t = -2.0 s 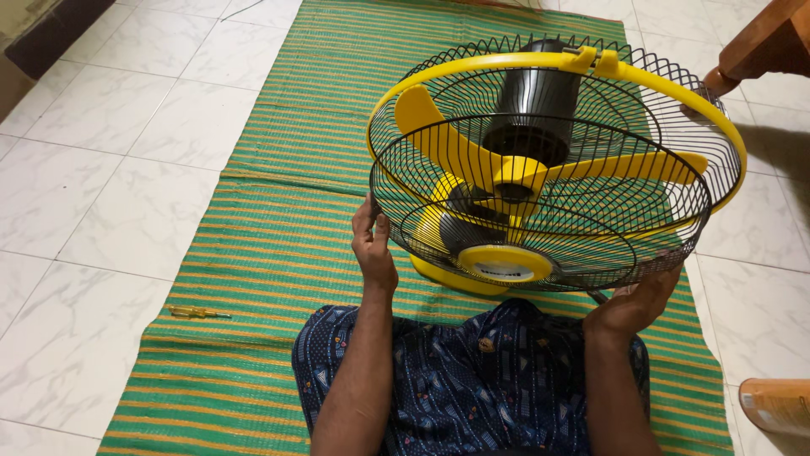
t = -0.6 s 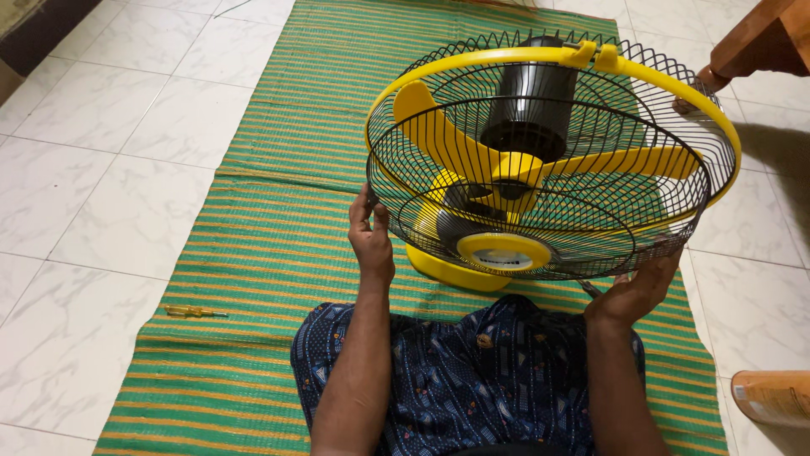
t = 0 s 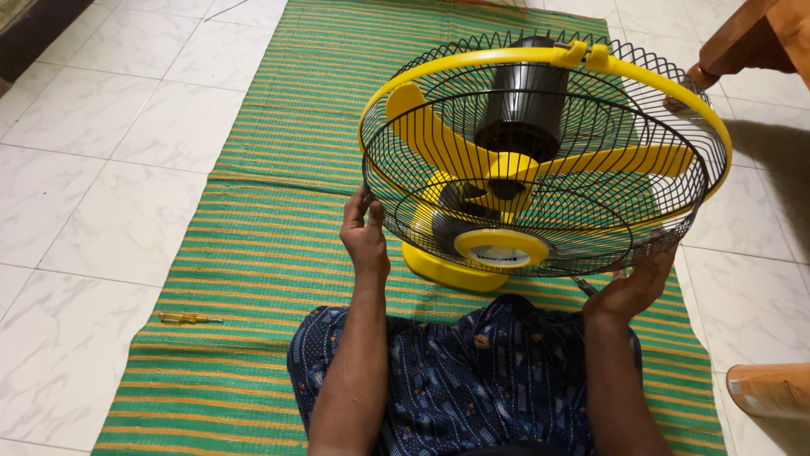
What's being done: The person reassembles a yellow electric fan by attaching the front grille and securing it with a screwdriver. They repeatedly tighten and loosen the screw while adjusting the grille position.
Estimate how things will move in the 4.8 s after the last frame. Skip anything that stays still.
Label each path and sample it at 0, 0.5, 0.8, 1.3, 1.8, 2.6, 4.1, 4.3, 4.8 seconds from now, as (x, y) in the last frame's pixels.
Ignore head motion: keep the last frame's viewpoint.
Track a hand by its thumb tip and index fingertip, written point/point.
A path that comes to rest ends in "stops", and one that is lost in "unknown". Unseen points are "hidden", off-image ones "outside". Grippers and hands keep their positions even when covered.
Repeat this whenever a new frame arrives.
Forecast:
black wire front grille: (530, 189) (534, 176) (533, 171) (535, 171) stops
left hand: (378, 201)/(368, 185) (378, 194)/(374, 180) (375, 186)/(373, 172) (375, 176)/(370, 159) (376, 178)/(368, 158) (373, 175)/(369, 153) stops
right hand: (655, 255)/(677, 231) (667, 251)/(683, 230) (676, 246)/(688, 221) (681, 249)/(697, 227) (676, 246)/(691, 219) (674, 247)/(680, 227) (672, 242)/(685, 226) stops

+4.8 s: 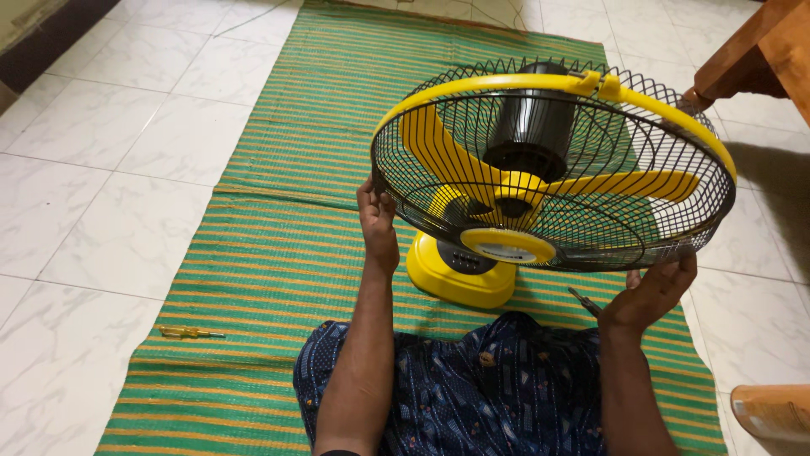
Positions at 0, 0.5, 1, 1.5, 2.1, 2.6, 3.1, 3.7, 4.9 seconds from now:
black wire front grille: (544, 189) (535, 193) (536, 203) (534, 204) (528, 208) stops
yellow electric table fan: (519, 187) (517, 188) (517, 193) (514, 193) (508, 195) stops
left hand: (384, 191)/(381, 174) (384, 192)/(377, 165) (384, 207)/(383, 180) (387, 217)/(399, 193) (391, 219)/(413, 202) (391, 221)/(419, 204) stops
right hand: (670, 261)/(686, 245) (663, 256)/(669, 237) (664, 255)/(673, 233) (659, 270)/(649, 234) (619, 273)/(600, 239) (595, 267)/(603, 250) (577, 264)/(608, 253) (612, 274)/(589, 243) (603, 272)/(586, 246)

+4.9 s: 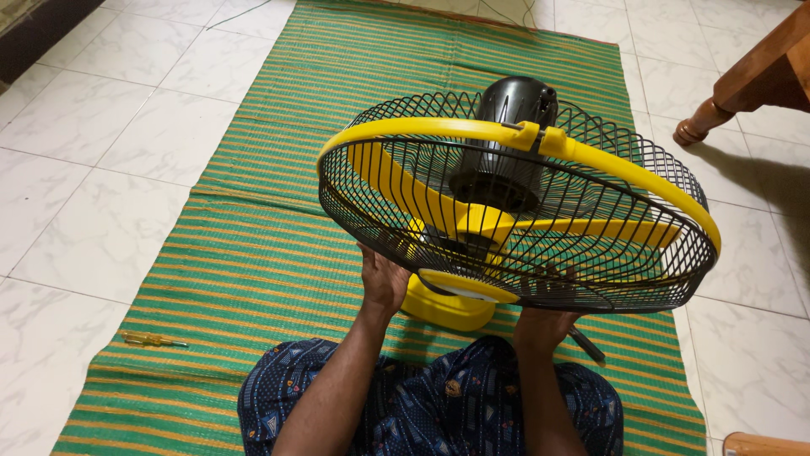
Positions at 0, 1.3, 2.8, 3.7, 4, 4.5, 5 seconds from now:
black wire front grille: (508, 233) (509, 231) (509, 230) (502, 243) (502, 243) (495, 262) (490, 268)
yellow electric table fan: (485, 222) (486, 220) (486, 221) (492, 227) (492, 227) (484, 241) (479, 245)
left hand: (359, 241)/(394, 221) (359, 241)/(391, 221) (355, 242)/(383, 223) (336, 179)/(323, 145) (468, 155)/(473, 71) (483, 159)/(481, 127) (485, 154)/(476, 132)
right hand: (584, 306)/(570, 273) (585, 304)/(567, 273) (578, 301)/(564, 278) (750, 293)/(775, 260) (641, 207)/(671, 163) (574, 188)/(590, 158) (575, 186)/(582, 157)

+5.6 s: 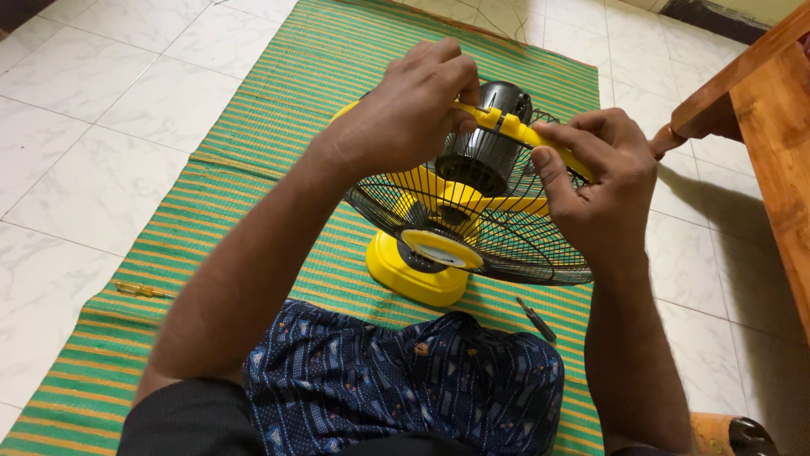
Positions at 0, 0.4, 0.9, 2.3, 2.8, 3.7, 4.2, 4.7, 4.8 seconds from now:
black wire front grille: (468, 217) (469, 216) (471, 214) (466, 211) (466, 210) (484, 207) (481, 206) stops
yellow electric table fan: (461, 196) (462, 196) (463, 195) (462, 193) (462, 192) (476, 192) (472, 191) stops
left hand: (471, 124)/(466, 101) (469, 127)/(467, 103) (467, 124)/(469, 99) (472, 124)/(464, 100) (493, 133)/(497, 105) (485, 130)/(488, 98) (466, 125)/(474, 97) stops
right hand: (537, 151)/(544, 130) (535, 152)/(541, 126) (538, 147)/(544, 134) (459, 226)/(492, 175) (477, 216)/(503, 169) (548, 151)/(562, 138) (540, 154)/(558, 139) (537, 146)/(554, 135) (542, 147)/(563, 139)

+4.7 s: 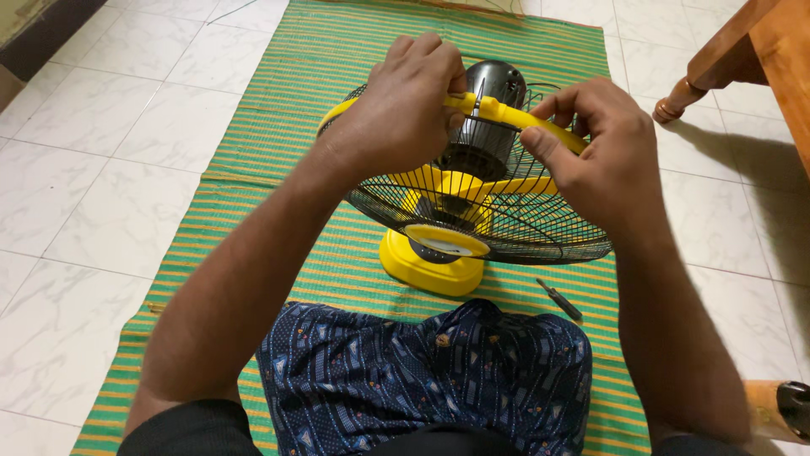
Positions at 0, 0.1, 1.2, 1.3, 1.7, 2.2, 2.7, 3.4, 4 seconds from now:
black wire front grille: (471, 200) (471, 197) (503, 188) (506, 187) (521, 175) (555, 192) (553, 178) (556, 181) (545, 170)
yellow electric table fan: (461, 185) (461, 182) (505, 183) (509, 183) (511, 163) (540, 162) (559, 138) stops
black-handled screwdriver: (561, 300) (561, 300) (564, 297) (555, 305) (640, 216) (641, 98) (606, 115) (592, 127) (572, 130)
right hand: (525, 130)/(543, 117) (531, 131)/(552, 120) (555, 286)/(572, 271) (547, 305)/(559, 288) (658, 206)/(645, 199) (629, 112)/(655, 72) (621, 119)/(640, 83) (616, 120)/(638, 86) (610, 132)/(610, 96)

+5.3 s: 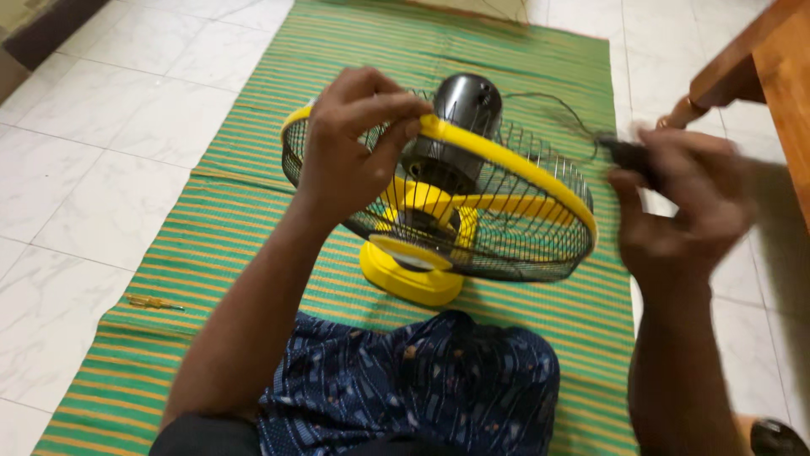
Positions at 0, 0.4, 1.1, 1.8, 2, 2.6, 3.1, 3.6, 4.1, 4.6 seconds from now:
black wire front grille: (433, 215) (418, 205) (414, 211) (412, 217) (416, 220) (394, 214) (406, 207) (404, 201) stops
yellow electric table fan: (430, 200) (417, 197) (413, 201) (407, 199) (408, 200) (397, 199) stops
black-handled screwdriver: (628, 156) (562, 297) (529, 313) (529, 313) (529, 313) hidden hidden hidden hidden hidden
left hand: (417, 122)/(424, 108) (410, 109)/(416, 95) (406, 124)/(410, 99) (421, 133)/(428, 105) (417, 137)/(437, 113) (425, 137)/(431, 110) (420, 141)/(436, 106) (413, 136)/(427, 107) (435, 121)/(444, 91) (434, 125)/(443, 94)
right hand: (608, 165)/(634, 136) (545, 297)/(551, 289) (509, 187)/(532, 144) (477, 164)/(508, 146) (483, 166)/(511, 143) (397, 250)/(414, 183) (423, 224)/(416, 178) stops

